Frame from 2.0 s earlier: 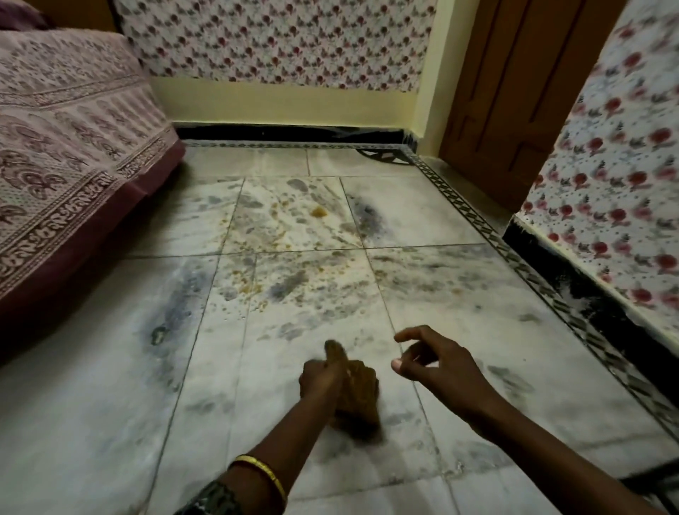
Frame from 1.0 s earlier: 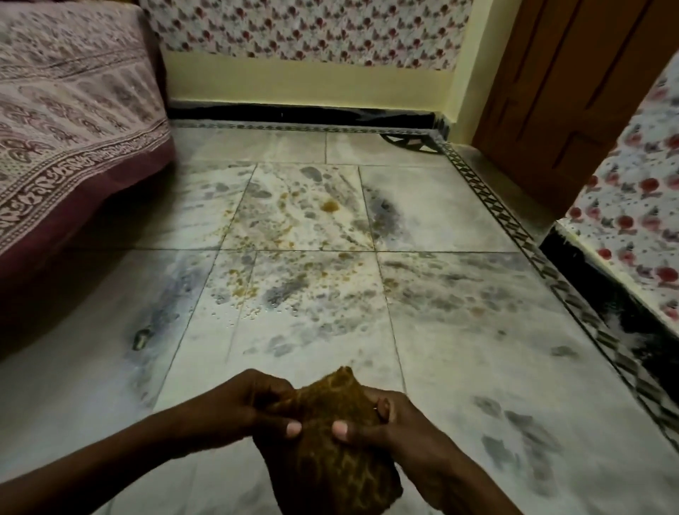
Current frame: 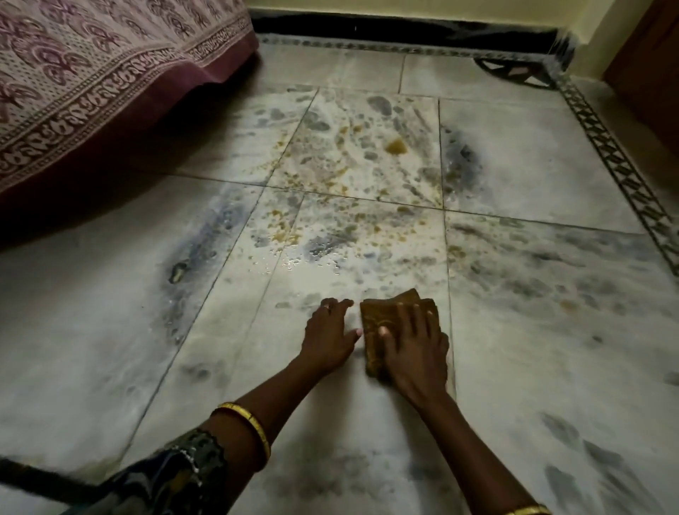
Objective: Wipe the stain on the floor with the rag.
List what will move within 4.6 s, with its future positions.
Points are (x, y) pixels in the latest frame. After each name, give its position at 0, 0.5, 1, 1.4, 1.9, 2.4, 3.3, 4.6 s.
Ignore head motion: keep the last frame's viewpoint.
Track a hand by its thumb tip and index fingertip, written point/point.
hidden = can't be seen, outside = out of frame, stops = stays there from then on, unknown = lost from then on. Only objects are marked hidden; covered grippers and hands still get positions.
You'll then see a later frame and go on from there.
brown patterned rag: (399, 331) (363, 292) (305, 263) (299, 260) (242, 253) (250, 217) (337, 280) (412, 252)
left hand: (359, 329)/(349, 300) (272, 318)/(248, 297) (265, 323)/(248, 298) (232, 322)/(215, 299) (236, 329)/(212, 307) (231, 325)/(209, 303) (269, 277)/(248, 262) (329, 254)/(311, 237)
right hand: (387, 328)/(401, 305) (327, 291)/(348, 270) (278, 274)/(285, 251) (282, 278)/(281, 252) (233, 272)/(224, 253) (232, 227)/(234, 208) (313, 295)/(326, 265) (390, 256)/(398, 245)

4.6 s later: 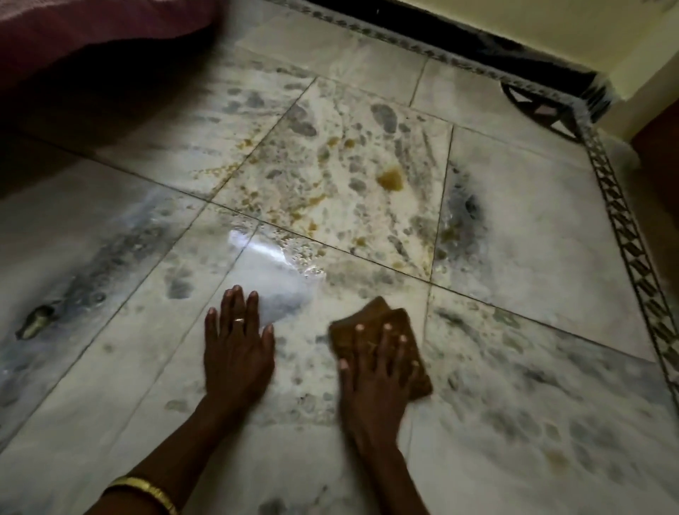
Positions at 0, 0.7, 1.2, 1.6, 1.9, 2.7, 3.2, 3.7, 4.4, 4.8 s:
brown patterned rag: (379, 348) (420, 339) (452, 345) (486, 369) (538, 381) (484, 308) (452, 290) (379, 257) (337, 306) (256, 224)
left hand: (267, 328)/(250, 295) (273, 328)/(253, 297) (299, 324)/(281, 291) (414, 348)/(397, 310) (417, 347)/(400, 308) (413, 345)/(400, 313) (345, 294)/(328, 264) (322, 293)/(307, 263) (241, 285)/(227, 254) (225, 288)/(215, 253)
right hand: (348, 352)/(363, 330) (388, 348)/(403, 323) (420, 345)/(435, 321) (452, 371)/(469, 350) (509, 381)/(525, 358) (453, 298)/(471, 286) (425, 280)/(445, 265) (355, 257)/(375, 240) (302, 294)/(327, 288) (221, 226)/(241, 207)

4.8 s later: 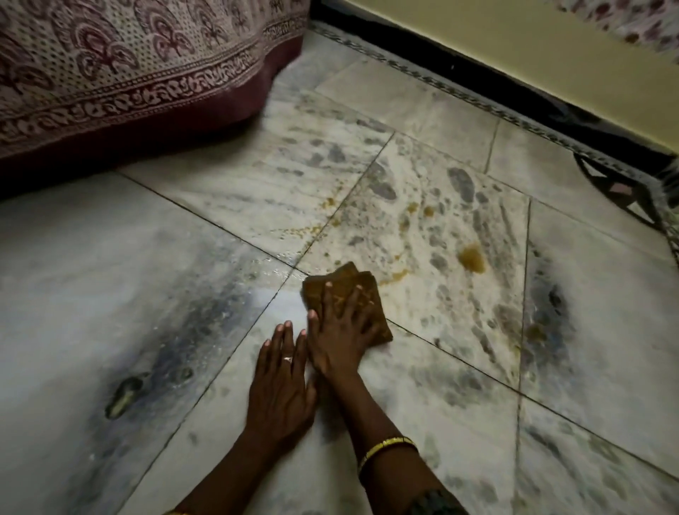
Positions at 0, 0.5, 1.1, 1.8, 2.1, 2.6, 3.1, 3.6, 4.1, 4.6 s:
brown patterned rag: (345, 306) (359, 315) (338, 308) (351, 298) (334, 264) (307, 245) (266, 289) (250, 298) (170, 285) (306, 244)
left hand: (309, 377)/(300, 334) (305, 381)/(298, 335) (314, 335)/(307, 300) (295, 325)/(270, 292) (295, 330)/(264, 294) (284, 329)/(246, 301) (271, 339)/(234, 313) (205, 363)/(169, 343) (208, 364)/(158, 353) (211, 351)/(162, 343)
right hand: (312, 307)/(328, 283) (318, 369)/(333, 308) (365, 268)/(354, 265) (331, 318)/(331, 284) (301, 262)/(328, 237) (285, 251)/(292, 223) (261, 322)/(241, 298) (245, 332)/(223, 305) (147, 319)/(132, 289) (283, 253)/(292, 229)

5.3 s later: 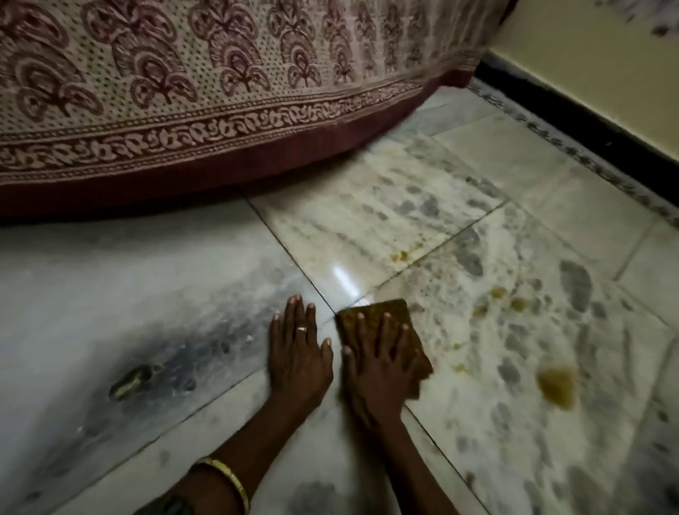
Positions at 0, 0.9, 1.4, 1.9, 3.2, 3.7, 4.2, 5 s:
brown patterned rag: (382, 345) (494, 368) (509, 380) (551, 447) (605, 493) (558, 455) (553, 445) (517, 375)
left hand: (325, 341)/(307, 309) (361, 350)/(339, 315) (431, 373)/(412, 335) (465, 392)/(443, 348) (492, 395)/(467, 351) (479, 386)/(468, 345) (475, 388)/(465, 345) (434, 325)/(422, 291)
right hand: (351, 342)/(363, 320) (471, 364)/(482, 338) (484, 373)/(495, 350) (527, 434)/(533, 413) (607, 477)/(618, 498) (578, 452)/(589, 453) (567, 440)/(608, 456) (521, 386)/(535, 353)

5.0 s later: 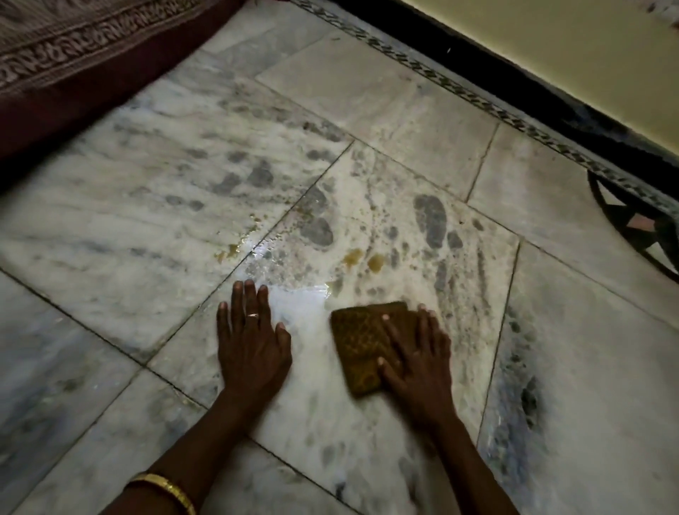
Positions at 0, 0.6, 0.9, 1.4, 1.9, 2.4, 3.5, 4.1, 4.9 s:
brown patterned rag: (376, 346) (374, 331) (379, 330) (381, 330) (380, 329) (332, 309) (408, 332) (327, 270) (268, 280)
left hand: (277, 325)/(258, 287) (278, 326)/(257, 290) (276, 327)/(256, 292) (284, 326)/(265, 287) (398, 339)/(399, 329) (295, 316)/(291, 302) (274, 303)/(286, 290) (250, 293)/(230, 266) (158, 290)/(133, 265)
right hand: (380, 357)/(390, 314) (390, 319)/(402, 310) (403, 322)/(419, 297) (405, 316)/(431, 294) (444, 370)/(427, 379) (405, 323)/(417, 323) (444, 332)/(483, 335) (275, 276)/(308, 254) (236, 310)/(246, 274)

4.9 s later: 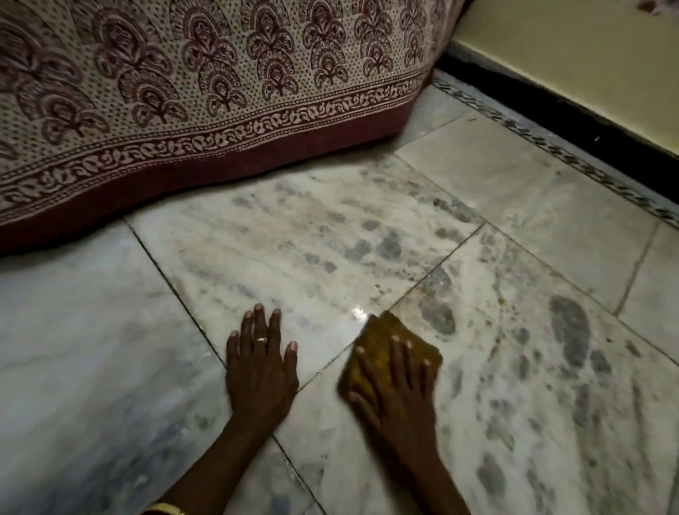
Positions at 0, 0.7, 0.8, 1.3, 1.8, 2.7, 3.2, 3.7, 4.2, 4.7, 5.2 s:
brown patterned rag: (389, 363) (331, 305) (346, 280) (358, 291) (461, 280) (502, 377) (652, 494) outside outside (601, 387) (616, 348)
left hand: (289, 346)/(272, 315) (282, 337)/(271, 315) (284, 333)/(273, 305) (282, 300)/(270, 273) (306, 297)/(294, 270) (449, 365)/(442, 333) (453, 368)/(437, 337) (476, 381)/(465, 346) (566, 464)/(562, 424) (570, 393)/(552, 366) (498, 314)/(481, 298)
right hand: (355, 389)/(367, 349) (313, 327)/(320, 289) (325, 294)/(341, 258) (335, 304)/(336, 274) (441, 279)/(453, 254) (469, 372)/(484, 347) (612, 466)/(638, 455) outside/(657, 505) outside (568, 377)/(585, 364) (581, 329)/(606, 322)

